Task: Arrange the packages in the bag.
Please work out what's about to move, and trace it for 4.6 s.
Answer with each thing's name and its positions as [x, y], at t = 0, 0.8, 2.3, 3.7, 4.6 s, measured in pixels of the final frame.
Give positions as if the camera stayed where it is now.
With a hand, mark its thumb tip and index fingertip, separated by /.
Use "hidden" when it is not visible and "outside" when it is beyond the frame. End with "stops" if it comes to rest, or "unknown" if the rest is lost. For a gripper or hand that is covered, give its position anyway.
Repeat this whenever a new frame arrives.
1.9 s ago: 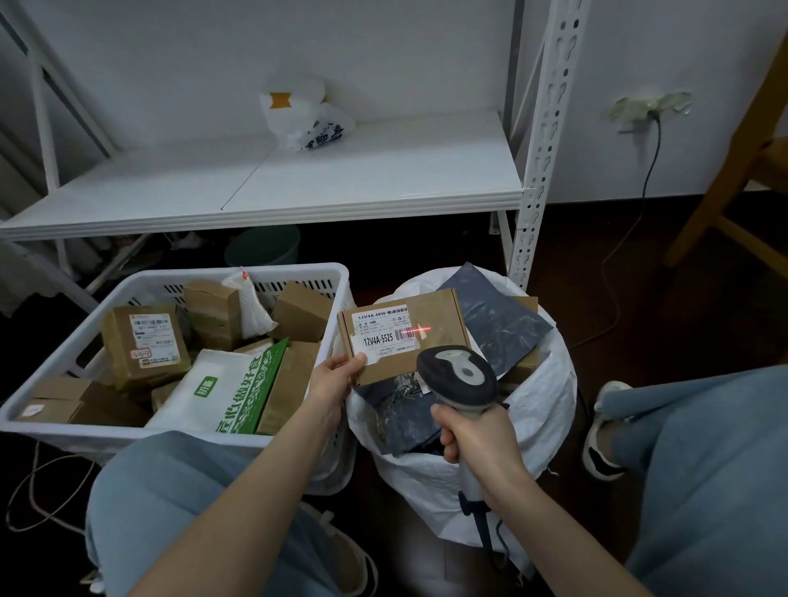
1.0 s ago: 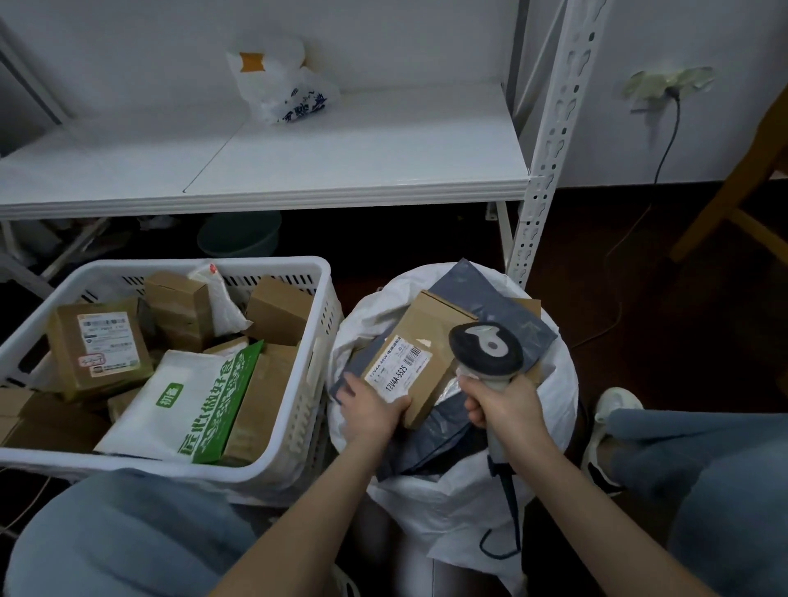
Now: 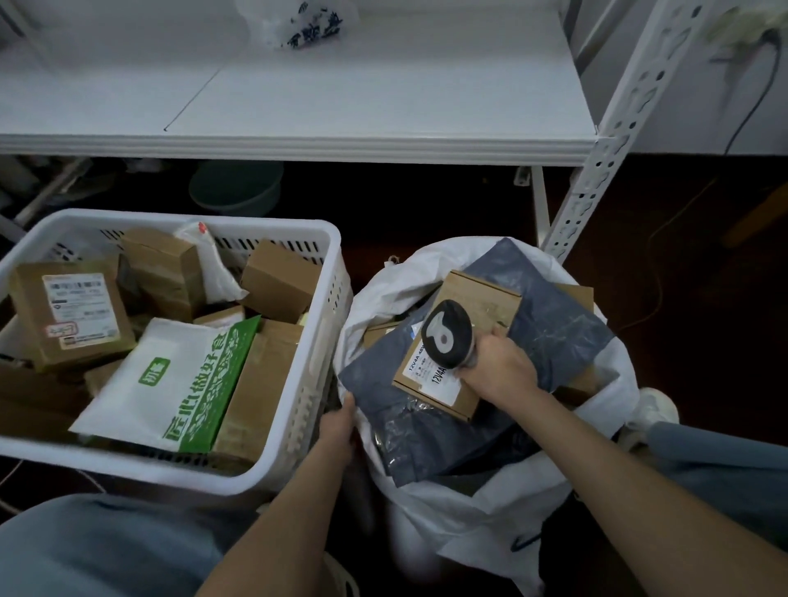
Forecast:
handheld barcode scanner: [452, 338] [515, 313] [768, 280] [666, 325] [679, 322]
white woven sack: [483, 462] [474, 455] [498, 383] [482, 454] [480, 456]
left hand: [355, 392]/[359, 417] [363, 329]/[332, 297] [417, 148]/[423, 150] [379, 268]/[369, 290] [417, 279]/[406, 296]
right hand: [451, 365]/[464, 338] [488, 336]/[503, 329] [726, 293]/[753, 278] [651, 350]/[667, 328] [641, 342]/[676, 333]

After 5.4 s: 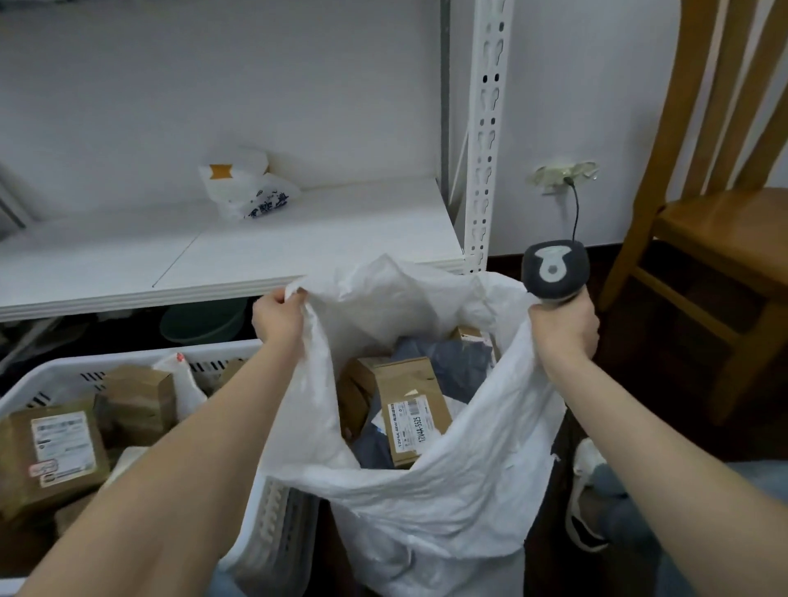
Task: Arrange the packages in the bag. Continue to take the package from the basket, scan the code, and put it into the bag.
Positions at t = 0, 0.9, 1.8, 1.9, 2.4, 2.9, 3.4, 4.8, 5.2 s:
handheld barcode scanner: [555, 279] [455, 336] [446, 365] [458, 374] [455, 386] [411, 428] [274, 429] [371, 323] [441, 347]
flat cardboard box with white label: [412, 409] [412, 416] [362, 425] stops
white woven sack: [425, 468] [410, 490] [406, 479] [408, 477] [411, 500] [413, 547] [416, 514] stops
green and white mailer: [127, 465] [127, 465] [127, 465] [127, 465] [127, 465] [127, 465] [122, 513] [240, 371] [327, 338]
left hand: [297, 290]/[301, 299] [442, 450]/[448, 416] [334, 376]/[346, 346] [308, 371]/[318, 339] [333, 401]/[346, 375] [305, 464]/[305, 432] [203, 504]/[184, 479] [134, 321]/[156, 325] [213, 346]/[168, 326]
right hand: [542, 304]/[558, 286] [426, 330]/[436, 337] [420, 359]/[433, 364] [433, 371]/[445, 377] [428, 382]/[438, 390] [380, 425]/[388, 433] [239, 435]/[248, 438] [329, 330]/[348, 326] [400, 362]/[412, 356]

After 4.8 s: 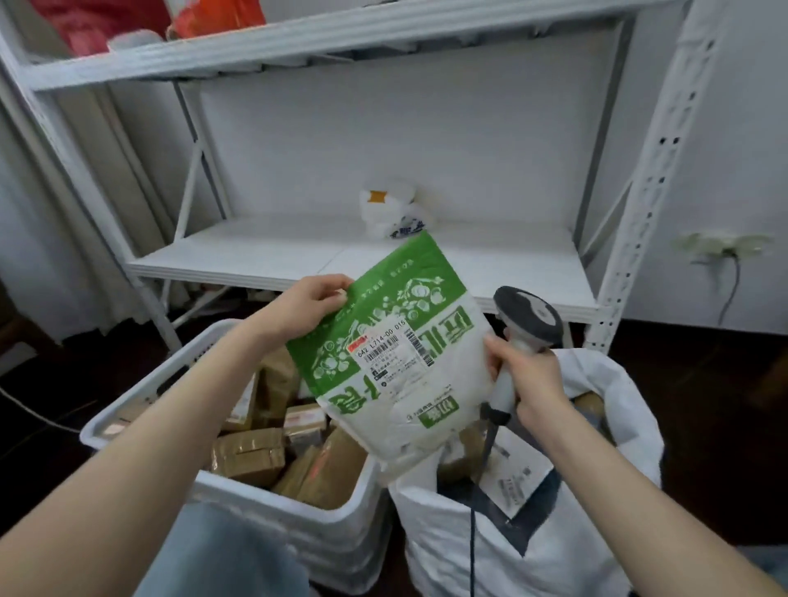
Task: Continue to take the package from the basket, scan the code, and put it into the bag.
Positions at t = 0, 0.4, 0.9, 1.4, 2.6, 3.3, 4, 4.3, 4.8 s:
handheld barcode scanner: [521, 338] [585, 377] [581, 411] [540, 438] [560, 415] [407, 395] [409, 401] [455, 387] [560, 404]
green and white mailer: [396, 353] [471, 349] [486, 397] [476, 406] [509, 454] [490, 445] stops
taped brown box with red stickers: [335, 468] [335, 468] [335, 468] [335, 468] [335, 468] [345, 478] [340, 432] [352, 362] [474, 390]
left hand: [349, 292]/[365, 298] [392, 325]/[355, 304] [432, 393]/[435, 393] [431, 407]/[432, 406] [473, 452]/[484, 417] [345, 440]/[328, 444] [335, 404]/[311, 402] [341, 360]/[323, 338] [441, 437]/[430, 348]
right hand: [483, 336]/[497, 337] [541, 381]/[551, 379] [546, 410]/[551, 419] [508, 449]/[511, 460] [533, 419]/[536, 427] [388, 397]/[388, 401] [388, 403]/[390, 409] [430, 377]/[429, 385] [528, 379]/[519, 394]

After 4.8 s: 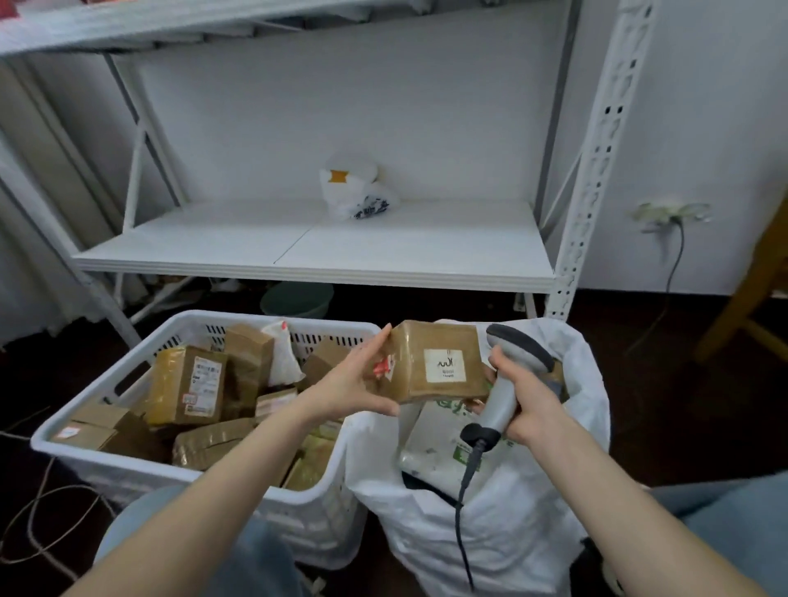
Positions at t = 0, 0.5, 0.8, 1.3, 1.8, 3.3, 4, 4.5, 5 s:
handheld barcode scanner: [513, 368] [516, 396] [516, 386] [495, 432] [487, 452] [400, 354] [391, 356] [421, 348] [510, 380]
taped brown box with red stickers: [435, 362] [445, 374] [447, 368] [420, 358] [420, 366] [414, 413] stops
brown box with black and white label: [325, 362] [325, 362] [325, 362] [325, 362] [325, 362] [338, 359] [334, 376] [340, 320] [433, 349]
left hand: [403, 409]/[390, 324] [408, 385]/[409, 365] [413, 380]/[414, 367] [400, 389]/[385, 368] [402, 396]/[384, 373] [334, 376]/[328, 359] [312, 368]/[321, 344] [307, 356]/[303, 305] [380, 353]/[383, 363]
right hand: [483, 347]/[476, 362] [480, 381]/[481, 382] [478, 394]/[482, 389] [463, 442]/[470, 454] [457, 470]/[465, 485] [381, 349]/[383, 354] [372, 355]/[374, 361] [394, 334]/[395, 345] [468, 376]/[478, 377]

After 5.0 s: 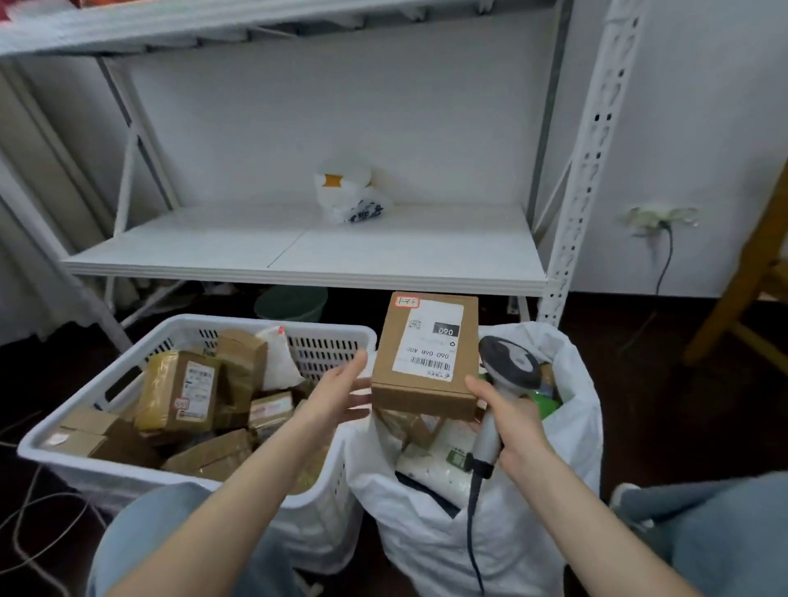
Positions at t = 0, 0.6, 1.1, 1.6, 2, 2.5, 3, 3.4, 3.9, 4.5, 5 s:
handheld barcode scanner: [504, 384] [491, 459] [487, 475] [491, 475] [494, 476] [496, 476] [509, 421] [409, 377] [397, 385] [414, 384] [511, 390]
brown box with black and white label: [427, 353] [422, 367] [424, 375] [425, 372] [427, 372] [434, 378] [453, 476] [452, 490] stops
flat taped box with yellow-green label: [318, 416] [318, 416] [318, 416] [318, 416] [318, 416] [318, 416] [318, 416] [323, 417] [330, 419] [291, 340] [393, 393]
left hand: [374, 358]/[378, 368] [401, 412]/[392, 400] [405, 421]/[392, 404] [406, 419]/[392, 401] [407, 418]/[393, 400] [413, 420]/[398, 403] [423, 453]/[434, 442] [342, 387]/[341, 378] [322, 420]/[333, 400] [251, 317]/[238, 326] [349, 340]/[354, 345]
right hand: [462, 380]/[472, 381] [455, 468]/[465, 491] [455, 491]/[463, 513] [463, 500]/[470, 516] [465, 497]/[473, 517] [464, 493]/[476, 511] [478, 427]/[483, 436] [387, 378]/[388, 384] [376, 387]/[377, 390] [389, 386]/[387, 396] [473, 390]/[476, 389]

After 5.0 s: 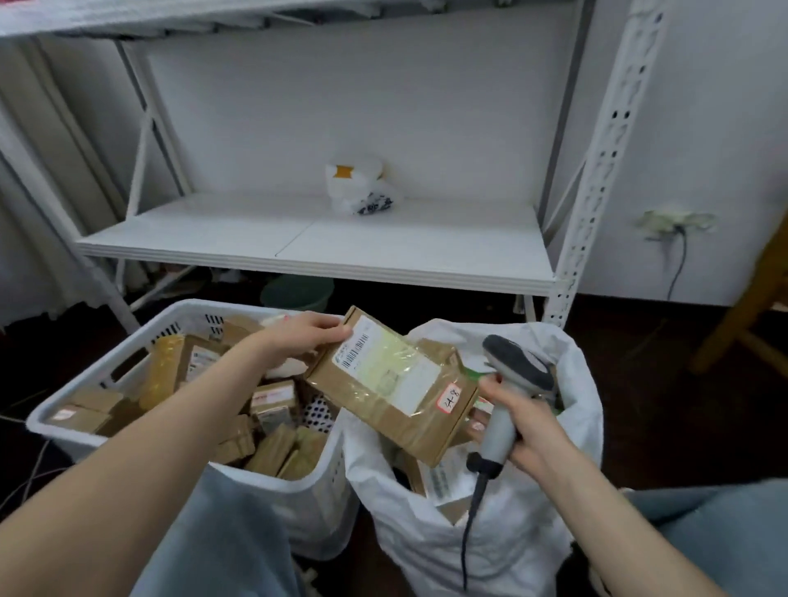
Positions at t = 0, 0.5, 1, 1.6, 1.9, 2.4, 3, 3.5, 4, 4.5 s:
handheld barcode scanner: [512, 386] [521, 424] [532, 419] [499, 446] [498, 450] [497, 451] [495, 450] [543, 389] [489, 375] [357, 365]
flat taped box with yellow-green label: [394, 384] [432, 365] [441, 375] [432, 412] [432, 415] [433, 418] [430, 416] [462, 393] [532, 405] [532, 405]
left hand: [352, 330]/[357, 335] [365, 310]/[354, 315] [415, 390]/[404, 375] [410, 422]/[397, 401] [409, 426]/[397, 406] [409, 429]/[397, 408] [408, 427]/[396, 405] [442, 382]/[432, 365] [426, 380]/[429, 377] [302, 416]/[295, 409]
right hand: [473, 385]/[476, 384] [476, 419]/[482, 418] [495, 414]/[494, 418] [462, 453]/[465, 475] [462, 460]/[469, 483] [463, 466]/[469, 488] [462, 464]/[468, 485] [511, 384]/[507, 389] [464, 375]/[463, 381] [337, 363]/[337, 366]

